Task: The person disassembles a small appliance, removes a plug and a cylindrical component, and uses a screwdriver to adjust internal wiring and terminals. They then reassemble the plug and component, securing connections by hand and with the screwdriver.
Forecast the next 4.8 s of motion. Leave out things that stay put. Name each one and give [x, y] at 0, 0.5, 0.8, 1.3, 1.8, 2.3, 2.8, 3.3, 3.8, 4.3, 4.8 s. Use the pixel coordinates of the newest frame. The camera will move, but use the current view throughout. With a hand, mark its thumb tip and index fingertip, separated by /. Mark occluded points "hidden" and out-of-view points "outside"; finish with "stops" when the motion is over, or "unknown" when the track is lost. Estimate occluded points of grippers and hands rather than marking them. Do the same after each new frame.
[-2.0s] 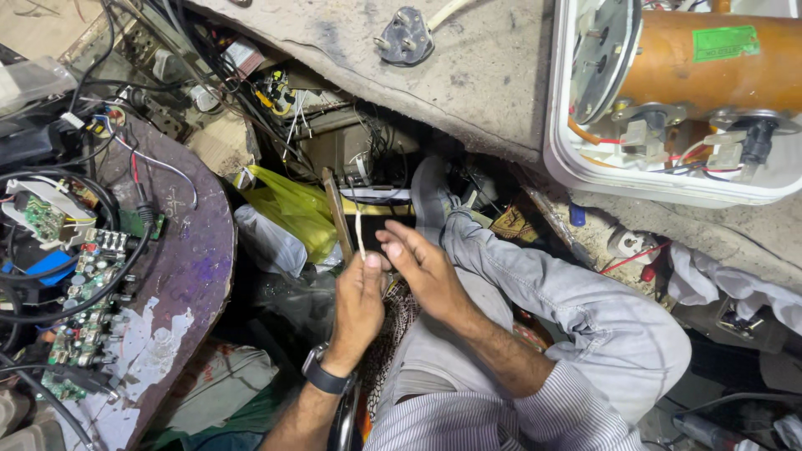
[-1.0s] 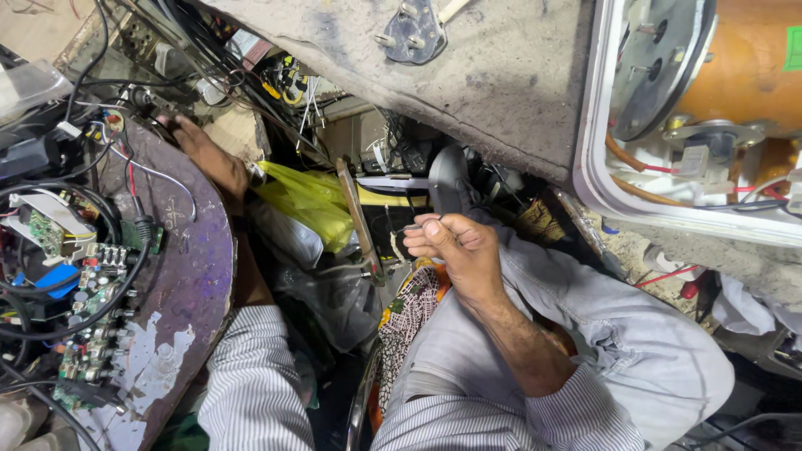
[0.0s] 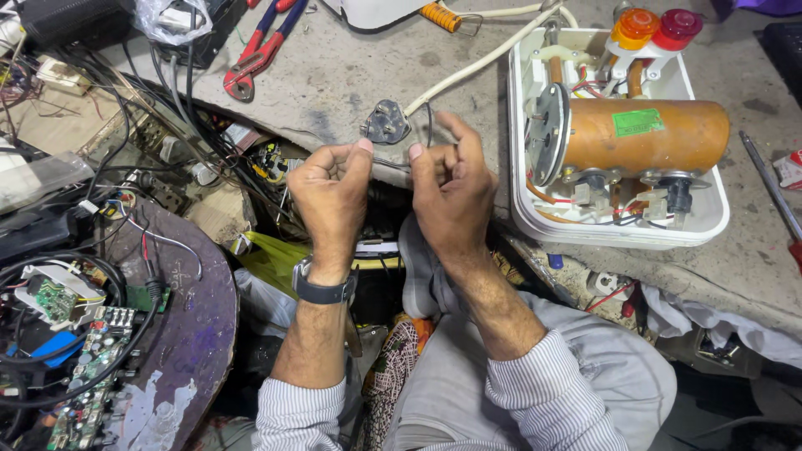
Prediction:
left hand: [361, 140]/[364, 148] [362, 117]/[352, 121] [369, 122]/[359, 123] [373, 125]/[363, 126] [369, 132]/[359, 133] [368, 129]/[357, 132] [368, 131]/[355, 130] [368, 134]/[351, 136] [362, 139]/[348, 145] [366, 136]/[349, 144] [369, 134]/[355, 139]
right hand: [416, 151]/[430, 128] [410, 154]/[416, 139] [412, 161]/[413, 145] [414, 164]/[410, 153] [413, 164]/[409, 156] [413, 164]/[407, 149] [409, 166]/[404, 149] [411, 163]/[414, 144] [406, 170]/[404, 152] [413, 165]/[408, 145] [420, 158]/[415, 138]

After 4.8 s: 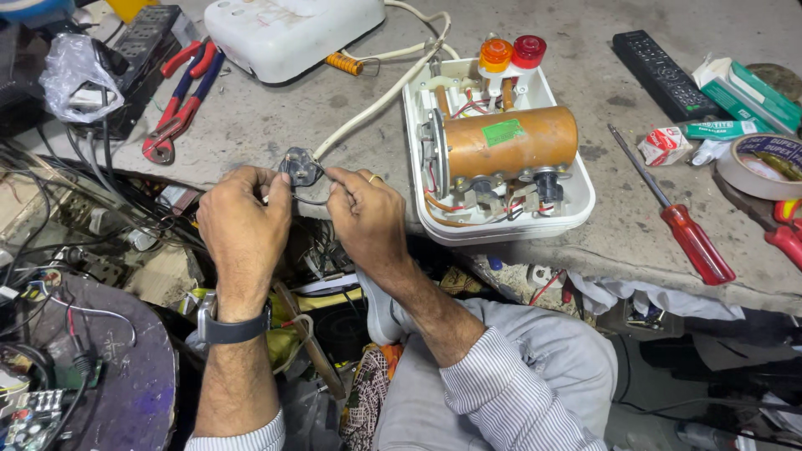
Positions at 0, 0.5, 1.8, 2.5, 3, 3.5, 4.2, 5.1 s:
grey three-pin plug with white cord: [299, 167] [299, 167] [299, 167] [299, 167] [299, 167] [301, 168] [331, 193] [336, 184]
thin test cable with black and white leads: [309, 202] [308, 204] [479, 364] [466, 401] [433, 346] [431, 338] stops
left hand: [283, 176]/[273, 183] [285, 178]/[275, 184] [247, 279]/[227, 272] [165, 261]/[109, 254] unknown
right hand: [334, 190]/[327, 174] [332, 201]/[320, 187] [465, 343]/[460, 329] [474, 339]/[468, 327] [463, 319]/[465, 302] [666, 234]/[710, 223] [354, 164]/[376, 155] [414, 164]/[417, 130]

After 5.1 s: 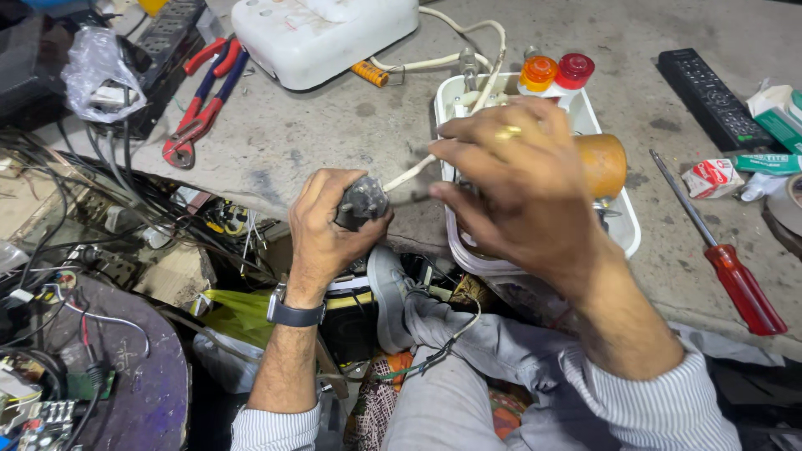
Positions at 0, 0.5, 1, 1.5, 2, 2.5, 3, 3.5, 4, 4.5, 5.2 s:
grey three-pin plug with white cord: [362, 202] [365, 206] [366, 209] [333, 189] stops
open white water heater with copper tank: [551, 169] [551, 169] [551, 169] [551, 169] [548, 163] [511, 183] [462, 203] [467, 201] [475, 203] [495, 221] [491, 233]
left hand: [383, 211]/[363, 174] [382, 216]/[364, 182] [386, 214]/[365, 188] [363, 207]/[308, 170] [573, 262]/[582, 210] [495, 260]/[528, 217] [429, 285]/[468, 250] [452, 285]/[478, 248] [503, 286]/[510, 251] [527, 281]/[527, 276] [512, 311]/[519, 307]
right hand: [450, 195]/[458, 162] [709, 267]/[744, 257] [717, 268]/[745, 259] [719, 261]/[753, 258] [718, 260]/[747, 258] [719, 265]/[746, 264] [717, 273]/[740, 275] [719, 184]/[734, 170] [581, 108]/[558, 109] [598, 115]/[582, 94] [636, 123]/[600, 83]

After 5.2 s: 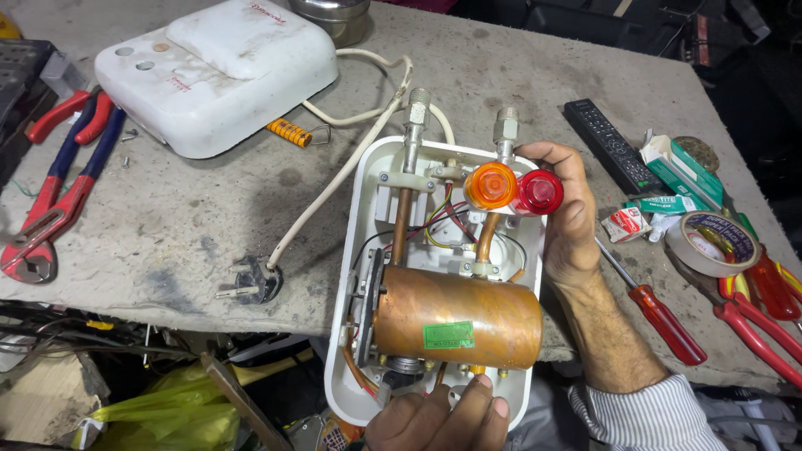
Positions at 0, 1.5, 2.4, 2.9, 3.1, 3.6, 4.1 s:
open white water heater with copper tank: [449, 313] [395, 323] [451, 298] [473, 283] stops
left hand: [482, 399]/[491, 400] [429, 434]/[440, 418] [452, 388]/[482, 339] [490, 383]/[549, 329] [498, 384]/[531, 343] [540, 409]/[570, 340] [526, 386]/[515, 352]
right hand: [582, 213]/[530, 153] [541, 298]/[525, 266] [513, 245]/[522, 246] [566, 314]/[565, 298] [539, 362]/[532, 340] [532, 355]/[521, 347] [533, 354]/[526, 338]

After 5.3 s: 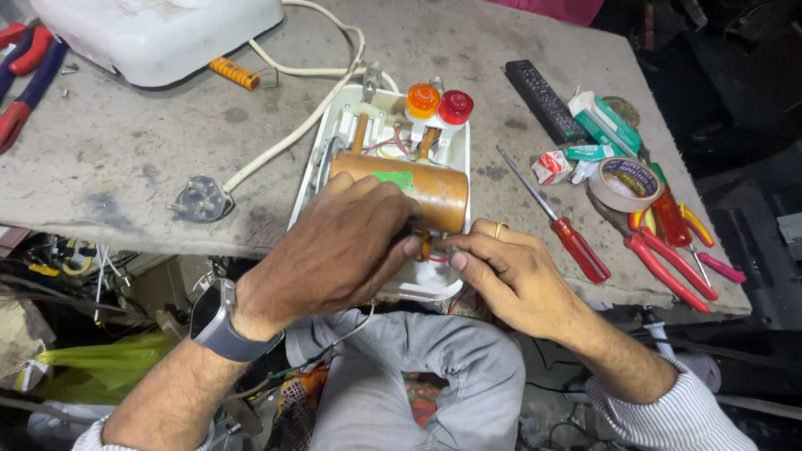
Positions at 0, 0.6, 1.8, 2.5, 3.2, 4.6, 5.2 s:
grey three-pin plug with white cord: [203, 199] [203, 199] [203, 199] [203, 199] [203, 199] [186, 188] [458, 206]
open white water heater with copper tank: [393, 192] [393, 192] [393, 192] [393, 192] [379, 180] [376, 156] [376, 156]
left hand: [414, 248]/[408, 220] [401, 262]/[400, 215] [418, 296]/[415, 276] [436, 311]/[453, 266] [421, 288]/[441, 267] [219, 196]/[164, 151] [510, 268]/[504, 259]
right hand: [458, 265]/[448, 249] [415, 257]/[423, 240] [453, 299]/[458, 279] [467, 298]/[467, 271] [448, 271]/[447, 265] [437, 242]/[456, 187] [481, 189]/[467, 171]

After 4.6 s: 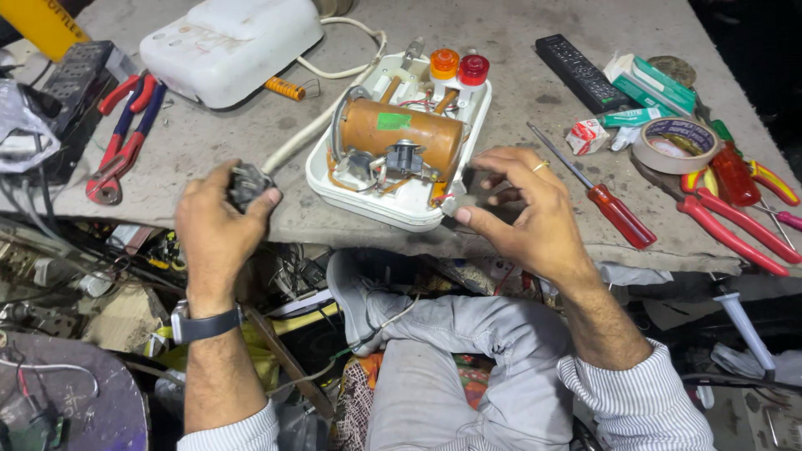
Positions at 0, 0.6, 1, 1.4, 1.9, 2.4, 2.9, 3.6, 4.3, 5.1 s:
grey three-pin plug with white cord: [249, 185] [483, 179] [481, 184] [486, 185] stops
thin test cable with black and white leads: [351, 347] [374, 329] [384, 322] [391, 317] [388, 310] [392, 308] [411, 328] [471, 259] [468, 169] [462, 165]
left hand: [274, 190]/[231, 156] [531, 231]/[524, 222] [442, 297]/[438, 294] [389, 311]/[383, 304] [429, 282]/[426, 278] [395, 307]/[408, 304] [406, 334]/[421, 330] [439, 284]/[442, 261] [418, 189]/[423, 176] [421, 183]/[426, 164]
right hand: [461, 214]/[474, 159] [506, 162]/[494, 147] [505, 170]/[493, 153] [501, 177]/[501, 157] [511, 175]/[498, 168] [513, 189]/[508, 174] [605, 237]/[581, 233] [525, 259]/[542, 249] [524, 174]/[515, 158] [511, 174]/[514, 164]

